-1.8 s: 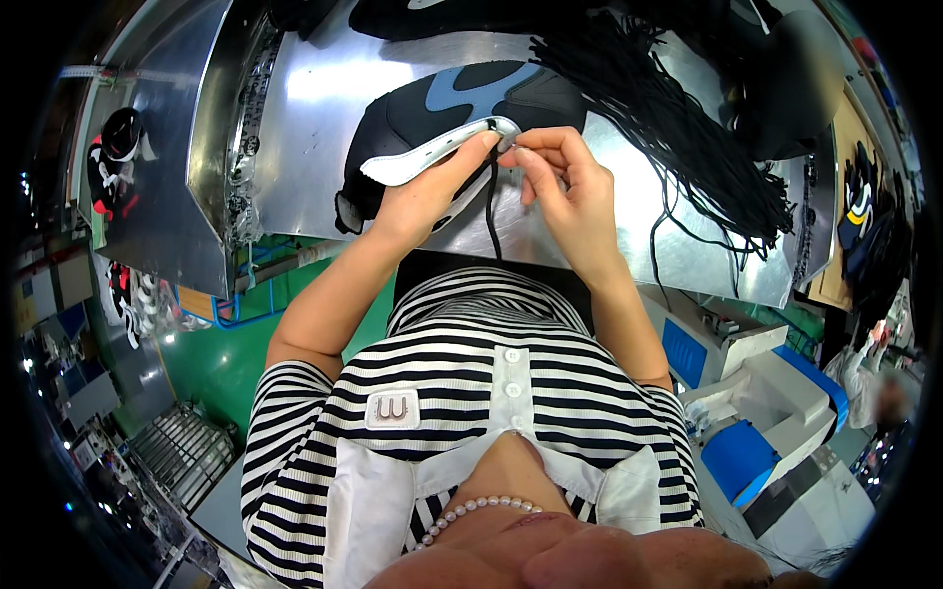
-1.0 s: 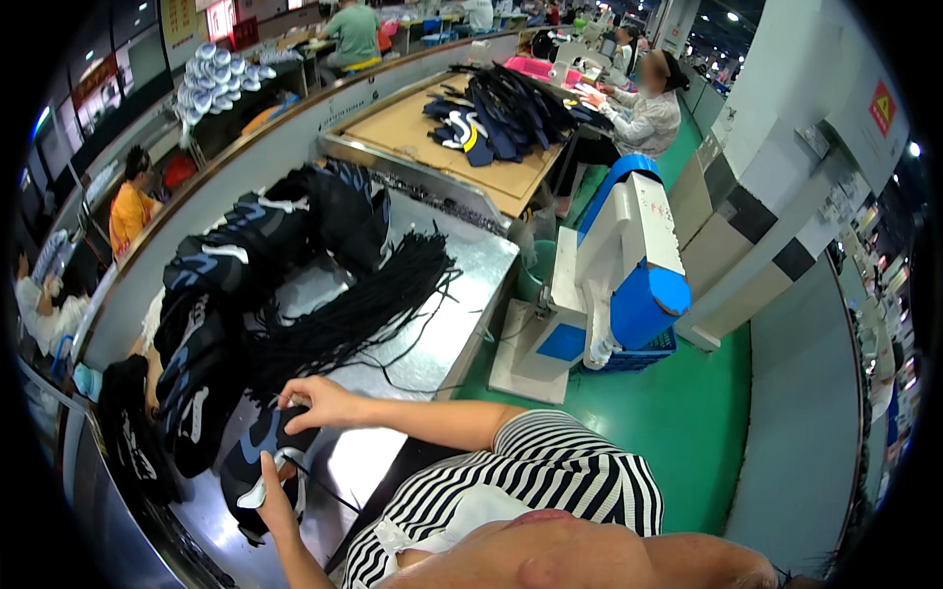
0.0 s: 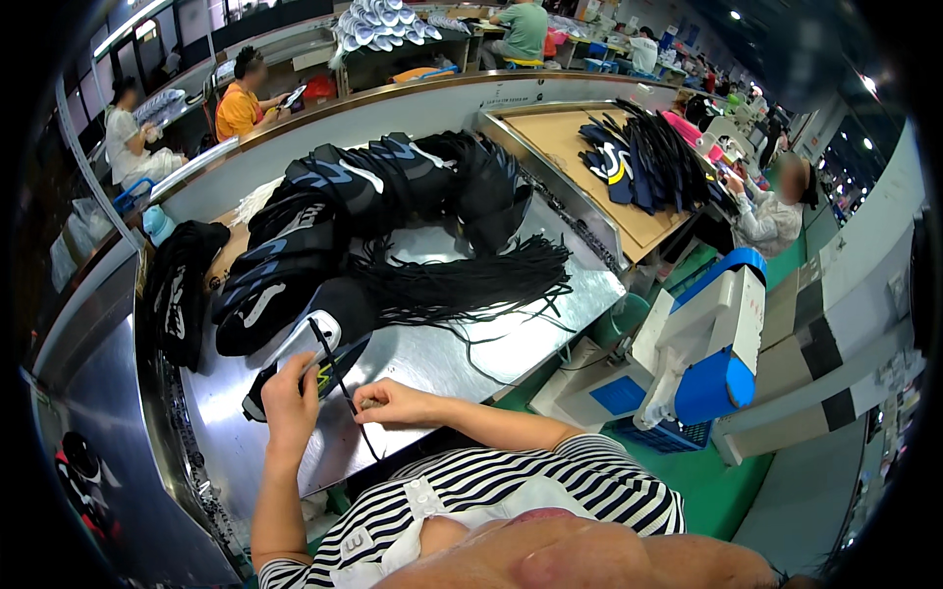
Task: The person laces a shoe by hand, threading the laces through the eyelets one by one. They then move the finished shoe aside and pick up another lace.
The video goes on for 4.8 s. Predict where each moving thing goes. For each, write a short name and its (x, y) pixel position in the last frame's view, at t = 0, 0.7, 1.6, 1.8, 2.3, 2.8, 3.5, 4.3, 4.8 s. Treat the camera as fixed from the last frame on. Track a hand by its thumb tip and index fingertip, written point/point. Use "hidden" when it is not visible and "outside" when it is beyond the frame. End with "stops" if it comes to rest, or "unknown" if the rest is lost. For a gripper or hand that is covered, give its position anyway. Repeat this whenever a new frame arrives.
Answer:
black and blue shoe upper: (314, 353) (323, 386) (325, 397) (329, 396) (332, 397) (326, 398) (337, 402) (349, 403) (346, 386)
black shoelace: (346, 395) (400, 415) (352, 364) (359, 373) (359, 383) (384, 408) (377, 419) (379, 419) (237, 404)
small lacing hook tool: hidden hidden (367, 353) (388, 375) (382, 388) (386, 371) (392, 346) (407, 347) (418, 339)
left hand: (311, 368)/(310, 358) (312, 400)/(309, 389) (357, 388)/(349, 388) (355, 388)/(346, 390) (355, 391)/(345, 393) (345, 412)/(348, 400) (366, 405)/(370, 413) (355, 401)/(355, 400) (174, 412)/(173, 414)
right hand: (356, 420)/(364, 420) (420, 425)/(416, 428) (355, 362)/(351, 344) (374, 385)/(374, 374) (375, 394)/(376, 388) (401, 399)/(396, 375) (370, 370)/(372, 338) (384, 361)/(390, 348) (397, 350)/(400, 340)

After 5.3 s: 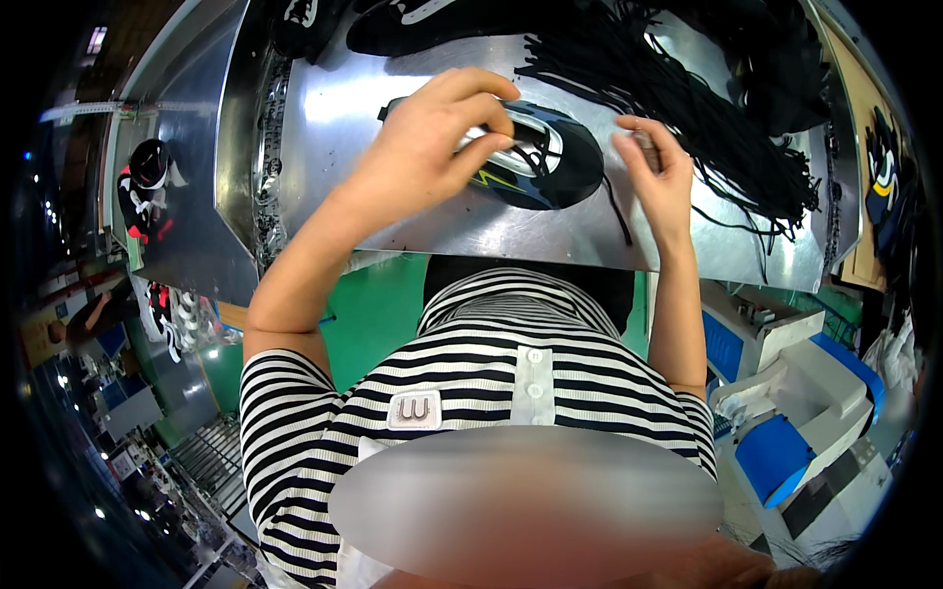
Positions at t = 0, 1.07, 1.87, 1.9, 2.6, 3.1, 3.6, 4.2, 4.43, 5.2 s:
black and blue shoe upper: (508, 150) (505, 166) (502, 161) (500, 159) (525, 164) (507, 136) (506, 149) (490, 141) (493, 141) (502, 172)
black shoelace: (528, 159) (533, 161) (542, 187) (541, 185) (566, 163) (468, 111) (529, 148) (518, 138) (523, 135) (517, 186)
small lacing hook tool: (647, 147) (554, 163) (558, 166) (556, 164) hidden hidden (567, 162) (532, 175) stops
left hand: (501, 137)/(497, 130) (523, 153)/(517, 165) (524, 153)/(520, 167) (524, 153)/(520, 168) (552, 160)/(542, 140) (327, 117)/(330, 108) (505, 174)/(499, 168) (497, 164)/(479, 142) (503, 166)/(486, 148) (501, 207)/(502, 202)
right hand: (608, 142)/(614, 131) (535, 164)/(551, 143) (556, 159)/(557, 155) (554, 159)/(557, 154) (576, 135)/(569, 119) (574, 114)/(581, 99) (563, 169)/(564, 145) (527, 184)/(533, 161) (529, 182)/(535, 159) (524, 179)/(523, 172)

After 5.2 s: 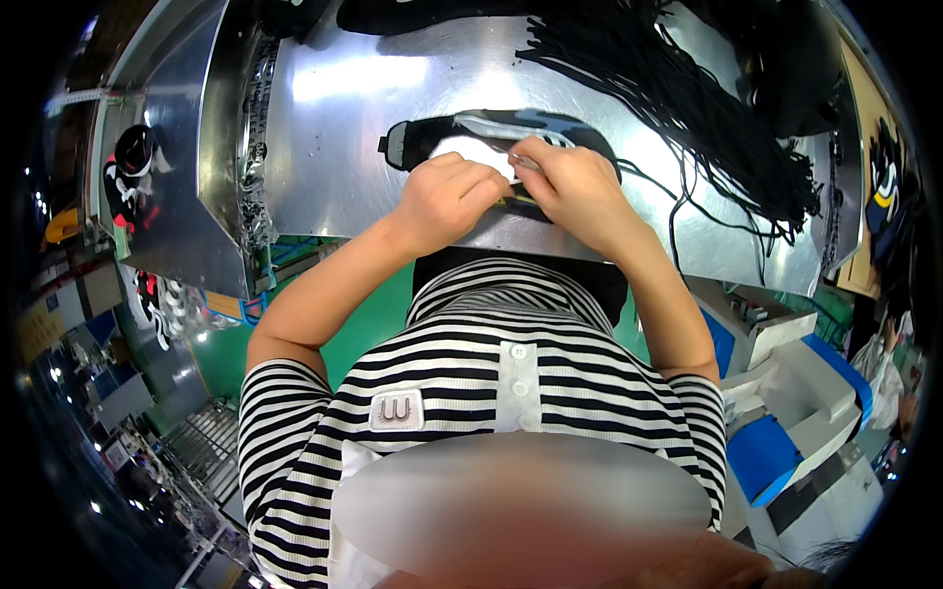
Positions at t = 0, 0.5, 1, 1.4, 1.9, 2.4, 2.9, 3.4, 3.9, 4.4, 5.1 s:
black and blue shoe upper: (498, 159) (505, 170) (496, 170) (498, 163) (498, 153) (506, 153) (520, 157) (517, 144) (526, 145) (515, 131) (511, 100)
black shoelace: (514, 174) (546, 176) (528, 184) (527, 180) (526, 170) (533, 173) (533, 178) (542, 155) (543, 152) (549, 122) (537, 120)
small lacing hook tool: (526, 162) (577, 127) (559, 152) (564, 157) (561, 157) (557, 153) (574, 145) (589, 138) (590, 141) hidden hidden
left hand: (496, 196)/(498, 191) (520, 209)/(515, 156) (518, 163)/(500, 128) (507, 159)/(505, 125) (502, 154)/(502, 115) (508, 155)/(519, 118) (514, 157)/(533, 120) (514, 144)/(510, 91) (466, 120)/(494, 83) (527, 143)/(525, 123) (559, 135)/(554, 118)
right hand: (522, 167)/(520, 159) (547, 133)/(544, 113) (529, 156)/(519, 129) (545, 159)/(551, 142) (544, 159)/(548, 148) (541, 155)/(548, 137) (532, 156)/(541, 129) (583, 143)/(586, 126) (584, 148)/(585, 133) (567, 249)/(560, 229) (579, 128)/(579, 130)

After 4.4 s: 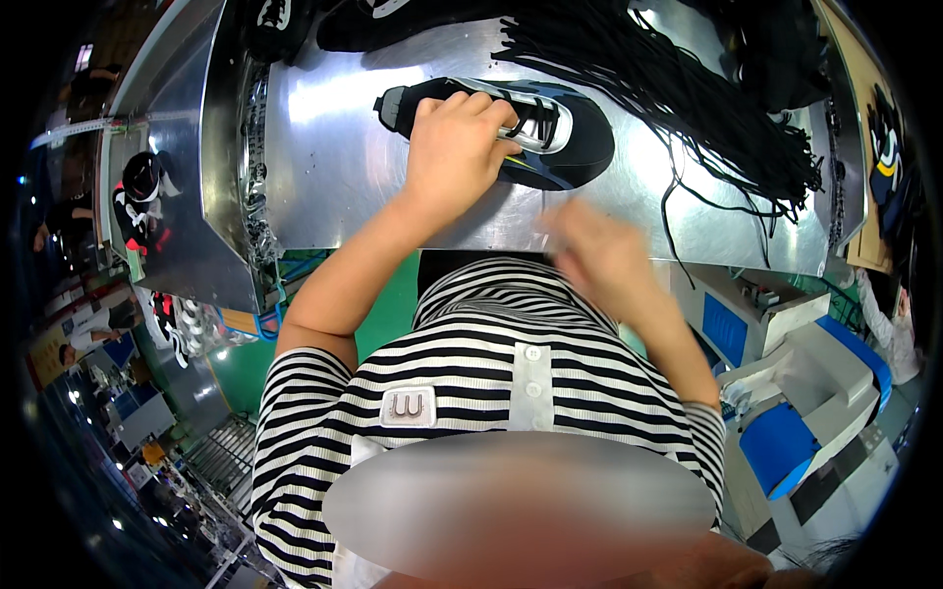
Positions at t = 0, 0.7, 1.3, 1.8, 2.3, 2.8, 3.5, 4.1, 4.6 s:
black and blue shoe upper: (498, 133) (489, 103) (477, 133) (484, 136) (488, 134) (494, 123) (497, 134) (486, 141) (490, 143)
black shoelace: (530, 121) (518, 121) (508, 121) (520, 126) (531, 119) (537, 127) (531, 190) (515, 177) (537, 162)
small lacing hook tool: hidden hidden (566, 112) (562, 124) (572, 155) (559, 169) (527, 154) (512, 143) (569, 115)
left hand: (512, 144)/(507, 125) (538, 132)/(532, 116) (503, 149)/(503, 135) (518, 158)/(504, 140) (517, 157)/(498, 140) (527, 164)/(509, 150) (512, 177)/(508, 166) (503, 171)/(498, 164) (513, 178)/(510, 169)
right hand: (558, 245)/(548, 226) (561, 124)/(561, 126) (538, 122)/(543, 110) (532, 118)/(537, 109) (554, 156)/(563, 141) (549, 167)/(559, 167) (537, 165)/(523, 139) (522, 152)/(517, 134) (535, 118)/(535, 106)

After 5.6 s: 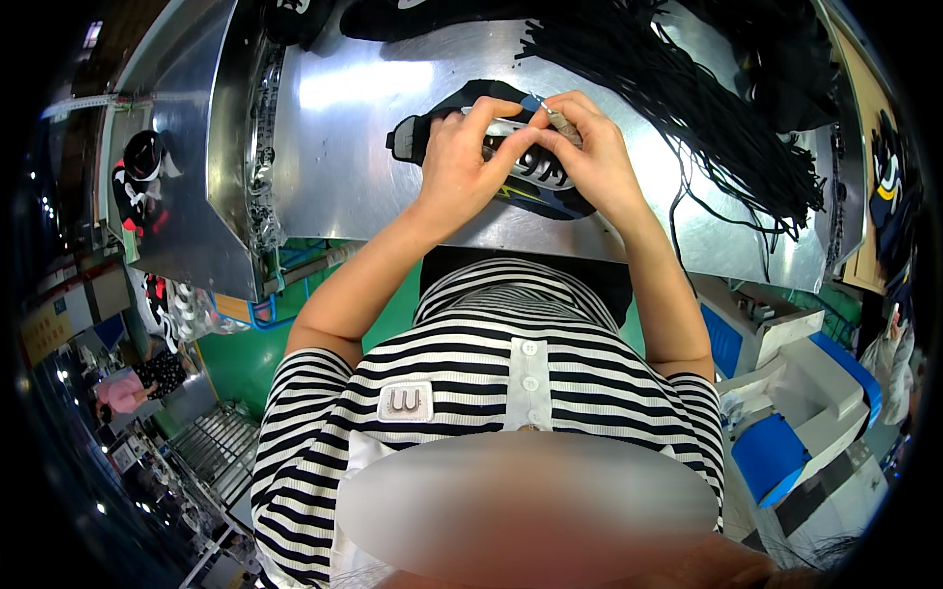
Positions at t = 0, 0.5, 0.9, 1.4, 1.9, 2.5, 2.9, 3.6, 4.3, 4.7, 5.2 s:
black and blue shoe upper: (498, 150) (502, 146) (509, 161) (506, 149) (512, 151) (537, 140) (536, 144) (527, 140) (536, 142) (540, 164) (535, 173)
black shoelace: (533, 159) (542, 166) (537, 186) (532, 157) (531, 154) (537, 151) (551, 149) (547, 127) (561, 144) (576, 166) (562, 167)
small lacing hook tool: (563, 125) (580, 159) (579, 151) (576, 142) (544, 153) (540, 232) (589, 196) (576, 158) (568, 183) (638, 152) (615, 150)
left hand: (522, 138)/(512, 115) (524, 151)/(510, 125) (516, 161)/(522, 135) (514, 142)/(505, 105) (524, 143)/(525, 109) (526, 104)/(528, 91) (514, 165)/(514, 125) (527, 168)/(520, 146) (543, 193)/(546, 169) (542, 204)/(549, 178) (541, 188)/(522, 173)
right hand: (539, 132)/(538, 124) (560, 157)/(568, 152) (537, 158)/(547, 148) (556, 142)/(564, 125) (542, 158)/(538, 139) (528, 225)/(522, 209) (562, 192)/(557, 190) (548, 148)/(552, 139) (553, 181)/(560, 184) (613, 150)/(614, 138) (590, 137)/(594, 134)

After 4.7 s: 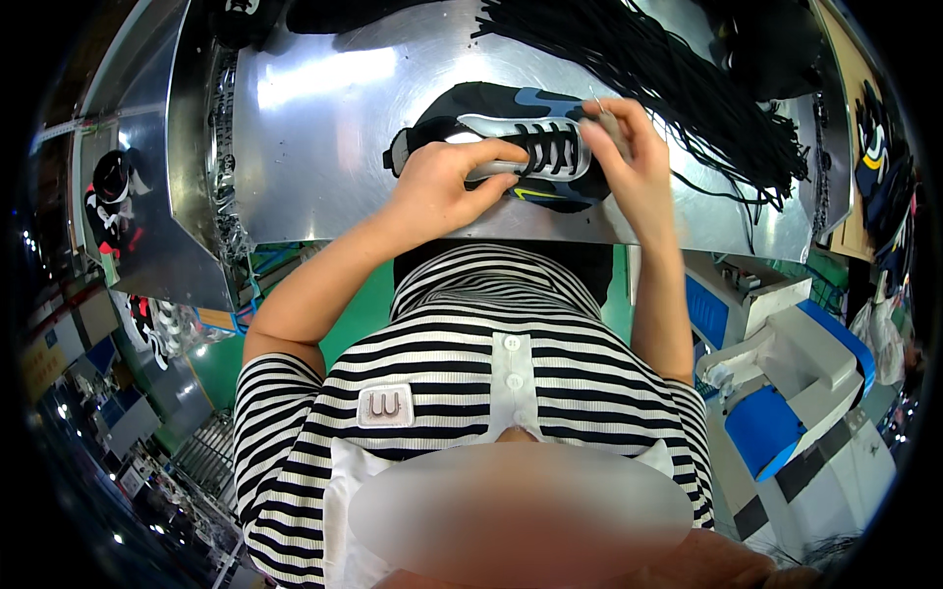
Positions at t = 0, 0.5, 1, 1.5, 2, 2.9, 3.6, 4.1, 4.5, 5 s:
black and blue shoe upper: (504, 147) (500, 159) (498, 156) (499, 149) (534, 134) (231, 64) (234, 36) stops
small lacing hook tool: (610, 128) (585, 126) (555, 119) (571, 133) (539, 156) (533, 133) (663, 227) (620, 206) (628, 163) (444, 108)
black and blue shoe upper: (357, 12) (357, 12) (357, 12) (357, 12) (357, 12) (357, 12) outside (307, 16) (355, 141) (372, 160)
black shoelace: hidden hidden hidden hidden hidden (646, 192) (658, 193) (618, 219) (543, 242) (432, 195)
left hand: (509, 188)/(515, 161) (505, 173)/(486, 157) (498, 109)/(479, 142) (508, 101)/(481, 129) (493, 151)/(493, 131) (286, 54)/(281, 37) (297, 7)/outside (207, 39)/(197, 28) (400, 138)/(394, 116) (377, 99)/(396, 136)
right hand: (582, 127)/(583, 115) (557, 114)/(561, 111) (531, 128)/(535, 123) (541, 140)/(547, 131) (525, 166)/(533, 155) (503, 135)/(506, 131) (672, 240)/(664, 211) (617, 210)/(619, 200) (587, 174)/(575, 158) (425, 107)/(424, 111)

